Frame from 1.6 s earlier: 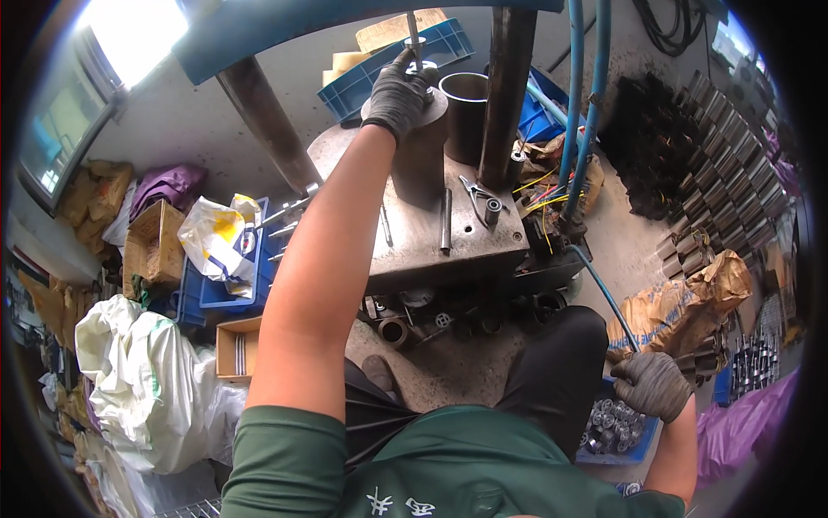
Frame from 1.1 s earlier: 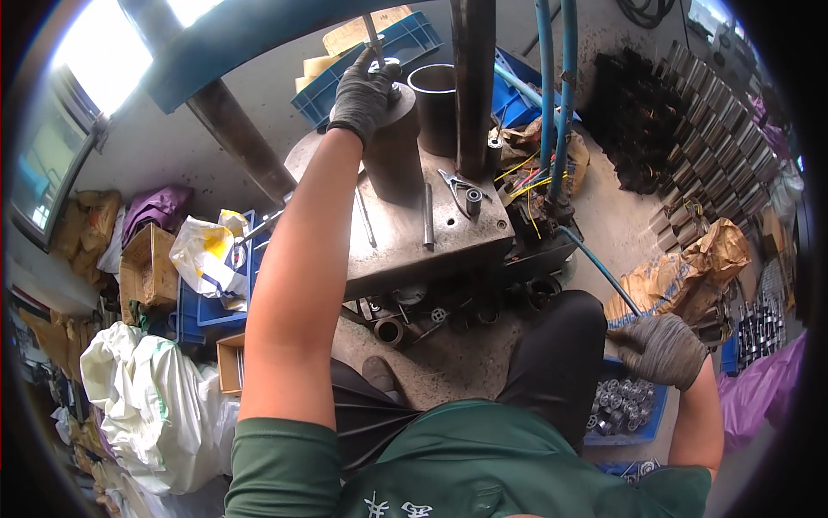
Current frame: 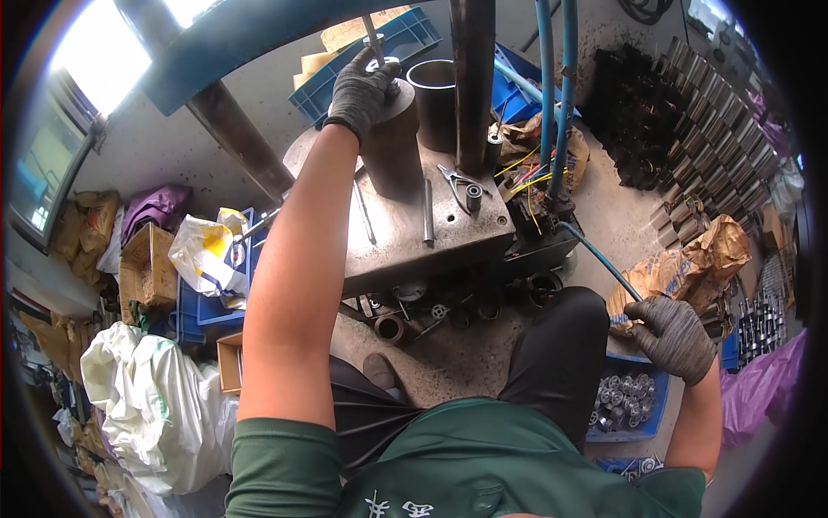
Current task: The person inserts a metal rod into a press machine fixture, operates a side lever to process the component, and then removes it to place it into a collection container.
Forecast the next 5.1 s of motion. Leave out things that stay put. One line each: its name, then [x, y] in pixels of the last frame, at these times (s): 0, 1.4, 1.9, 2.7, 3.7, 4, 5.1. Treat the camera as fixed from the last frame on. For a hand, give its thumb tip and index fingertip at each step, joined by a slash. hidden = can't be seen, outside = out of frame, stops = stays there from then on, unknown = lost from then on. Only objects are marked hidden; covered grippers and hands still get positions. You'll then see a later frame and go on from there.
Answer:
blue press lever with ball knob: [608, 267] [618, 200] [637, 272] stops
metal rod with rotor: [379, 57] [410, 85] [525, 343] hidden hidden hidden hidden
metal rod with rotor: [263, 221] [263, 221] [263, 221] [263, 221] [263, 221] [281, 211] [403, 211]
small metal bushing: hidden hidden hidden hidden hidden [469, 194] [445, 132]
left hand: [398, 63]/[386, 48] [421, 106]/[409, 78] [494, 355]/[519, 327] [478, 354]/[493, 319] [313, 224]/[314, 213] [259, 223]/[275, 218] [420, 210]/[409, 215]
right hand: [633, 329]/[631, 314] [633, 131]/[657, 82] [505, 362]/[536, 300] [692, 454]/[699, 449] [551, 326]/[545, 307] [497, 201]/[475, 188] [461, 140]/[459, 128]

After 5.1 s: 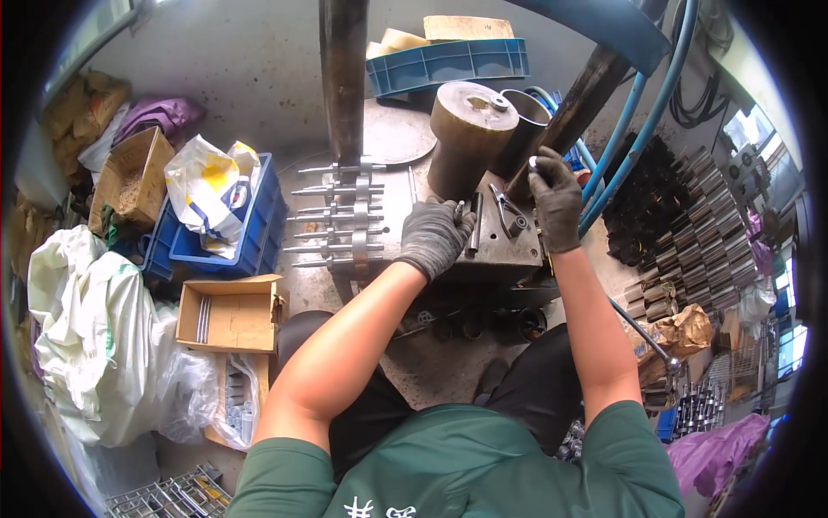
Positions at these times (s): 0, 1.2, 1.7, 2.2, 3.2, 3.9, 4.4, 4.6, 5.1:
metal rod with rotor: [459, 214] [440, 210] [434, 223] [487, 57] [495, 69] [416, 167] [326, 150] [345, 150] [341, 149]
small metal bushing: [534, 162] [503, 101] stops
left hand: [472, 219]/[454, 219] [457, 239]/[445, 226] [441, 248]/[439, 222] [496, 85]/[494, 59] [505, 78]/[494, 58] [418, 171]/[416, 177] [349, 144]/[350, 145] [337, 147]/[339, 150] [313, 234]/[317, 242]
right hand: [531, 172]/[534, 161] [513, 151]/[520, 145] [495, 286]/[502, 287] [464, 305]/[453, 292] [570, 349]/[561, 332] [495, 329]/[490, 300] [490, 320]/[484, 306] [488, 322]/[482, 309] [495, 330]/[487, 316]

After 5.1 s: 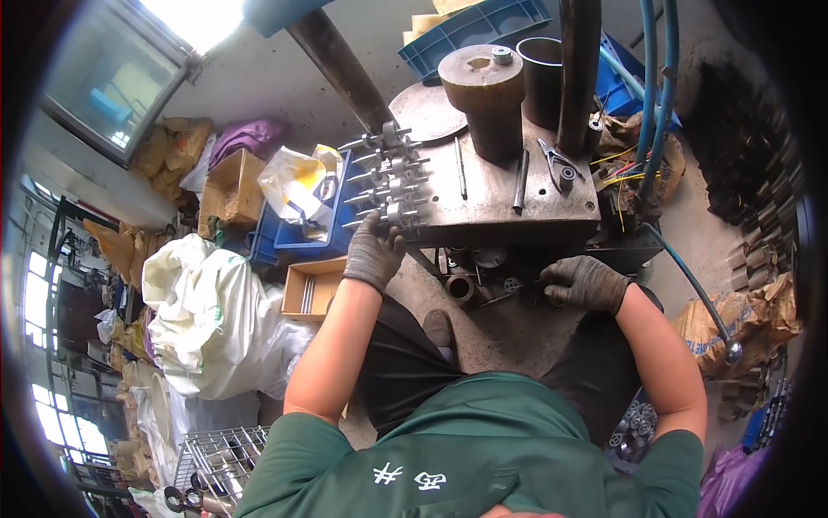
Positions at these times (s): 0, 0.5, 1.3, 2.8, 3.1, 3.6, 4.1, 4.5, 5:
blue press lever with ball knob: [696, 285] [696, 285] [696, 285] [696, 285] [696, 285] [696, 285] [696, 285] [673, 272] [671, 280]
metal rod with rotor: [386, 228] [387, 223] [509, 248] [454, 23] [473, 19] [485, 20] [484, 20] [492, 16] [496, 19]
left hand: [373, 212]/[379, 218] [381, 208]/[381, 212] [521, 263]/[519, 237] [474, 47]/[453, 19] [490, 33]/[476, 12] [502, 33]/[487, 10] [507, 34]/[490, 6] [513, 34]/[497, 10] [510, 34]/[500, 14]
right hand: [550, 293]/[546, 278] [557, 298]/[552, 280] [574, 174]/[579, 166] [515, 251]/[514, 239] [518, 248]/[519, 237] [520, 273]/[518, 257] [660, 326]/[667, 286] [673, 355]/[682, 342] [667, 371]/[671, 352]

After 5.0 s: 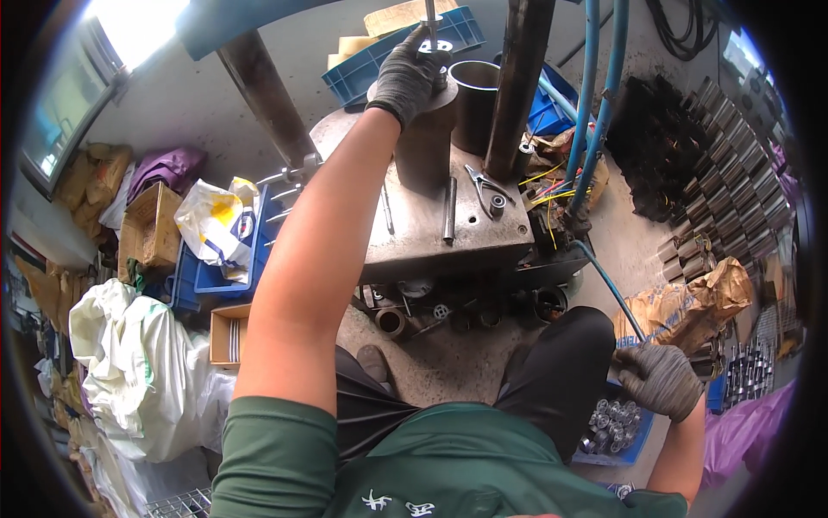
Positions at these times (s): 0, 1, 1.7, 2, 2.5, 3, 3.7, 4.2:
blue press lever with ball knob: [613, 291] [636, 235] [618, 290] stops
right hand: [624, 374]/[624, 356] [692, 181]/[695, 153] [631, 366]/[631, 347] [627, 375]/[627, 356] [629, 376]/[628, 358] [629, 374]/[626, 357] [632, 375]/[628, 359] [634, 367]/[629, 350]

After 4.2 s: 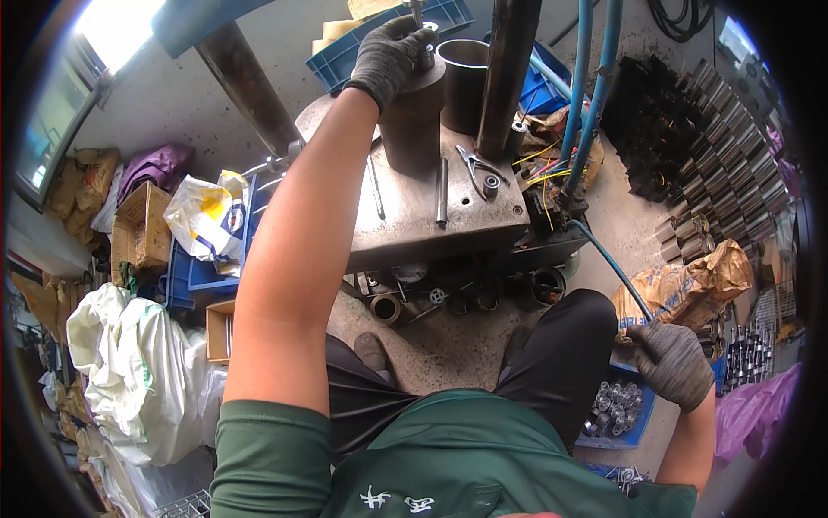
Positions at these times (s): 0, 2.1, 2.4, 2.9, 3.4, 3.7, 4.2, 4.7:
blue press lever with ball knob: [617, 272] [651, 266] stops
metal rod with rotor: [419, 27] [449, 179] [504, 298] [672, 384] outside hidden hidden hidden
left hand: [437, 32]/[431, 23] [471, 220]/[463, 184] [454, 271]/[453, 247] [473, 348]/[493, 320] [476, 353]/[513, 338] [473, 332]/[505, 305] [235, 182]/[242, 166] [206, 219]/[217, 204]
right hand: [636, 352]/[631, 335] [510, 246]/[468, 255] [504, 278]/[472, 285] [677, 381]/[649, 379] [674, 515]/outside [703, 458]/[703, 459] [501, 372]/[497, 370] [486, 396]/[482, 394]

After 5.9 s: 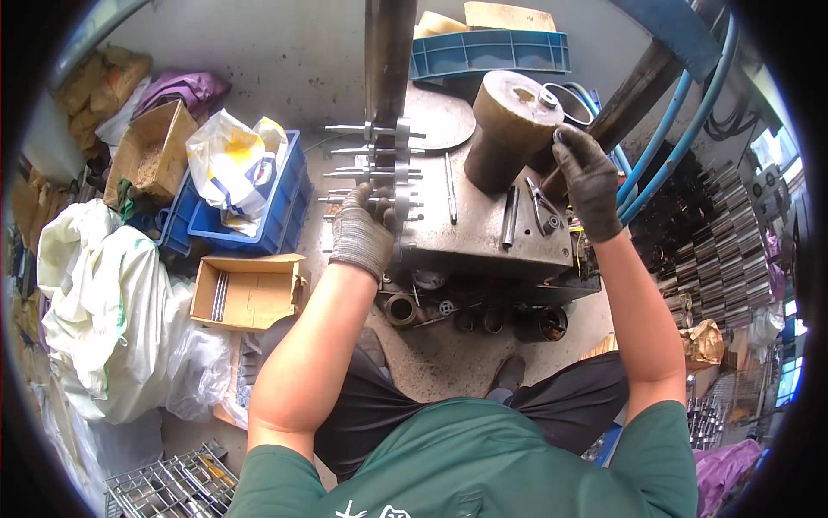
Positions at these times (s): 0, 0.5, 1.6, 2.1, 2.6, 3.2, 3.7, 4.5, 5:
blue press lever with ball knob: [654, 326] [654, 326] [654, 326] [654, 326] [654, 326] [628, 320] [617, 333] [620, 330] [625, 326]
metal rod with rotor: [379, 202] [489, 264] [512, 73] [548, 60] [544, 57] [546, 57] [542, 57] [541, 53] [546, 60]
small metal bushing: [549, 100] [545, 101] [517, 93] [517, 93] hidden hidden hidden hidden hidden
left hand: [365, 183]/[372, 185] [511, 257]/[514, 251] [503, 85]/[502, 79] [546, 66]/[546, 57] [542, 58]/[541, 48] [546, 58]/[547, 52] [539, 57]/[539, 55] [536, 55]/[537, 49] [546, 57]/[548, 57]
right hand: [558, 148]/[558, 129] [545, 100]/[547, 91] [480, 313]/[475, 298] [476, 319]/[473, 310] [538, 357]/[530, 329] [640, 382]/[643, 368] [614, 409]/[617, 396] [621, 403]/[622, 392] [633, 391]/[634, 377]

